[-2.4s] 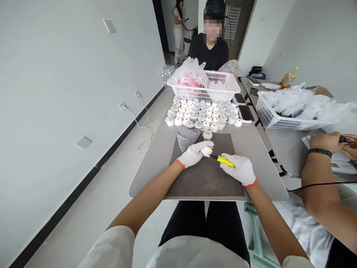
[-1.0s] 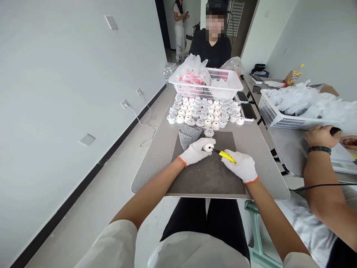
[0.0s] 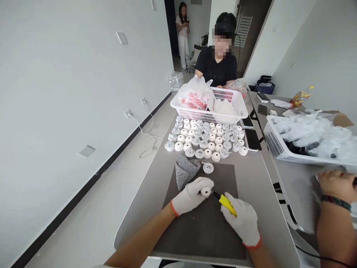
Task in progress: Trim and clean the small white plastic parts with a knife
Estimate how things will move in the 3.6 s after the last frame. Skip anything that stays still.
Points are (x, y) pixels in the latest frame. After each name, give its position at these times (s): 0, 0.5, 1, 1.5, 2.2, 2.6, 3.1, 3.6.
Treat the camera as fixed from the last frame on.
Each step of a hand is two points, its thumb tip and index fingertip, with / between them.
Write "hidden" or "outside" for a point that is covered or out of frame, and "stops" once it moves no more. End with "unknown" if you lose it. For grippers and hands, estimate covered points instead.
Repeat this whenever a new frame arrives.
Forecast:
yellow and black utility knife: (225, 203) (225, 201) (226, 201) (229, 203) (236, 206) (237, 205) (237, 207) hidden
round white plastic part: (206, 192) (205, 192) (206, 189) (205, 189) (201, 187) stops
left hand: (207, 190)/(213, 186) (205, 192)/(212, 186) (207, 193)/(212, 184) (206, 191)/(211, 183) (202, 186)/(206, 179) stops
right hand: (226, 203)/(228, 193) (225, 204)/(227, 194) (224, 204)/(227, 194) (227, 204)/(227, 194) (232, 205)/(232, 198) stops

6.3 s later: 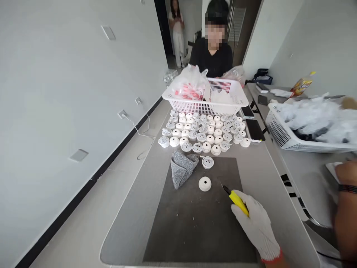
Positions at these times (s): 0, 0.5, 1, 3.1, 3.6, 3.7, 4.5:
yellow and black utility knife: (236, 200) (236, 193) (236, 210) (241, 206) (238, 205) (237, 203) (232, 184)
round white plastic part: (205, 184) (205, 184) (205, 184) (205, 184) (207, 183) (208, 181) (209, 175)
right hand: (236, 206)/(232, 192) (238, 202)/(238, 188) (255, 218)/(239, 209) (244, 212)/(238, 214) (239, 213)/(234, 203) (237, 213)/(233, 203) (229, 192)/(226, 176)

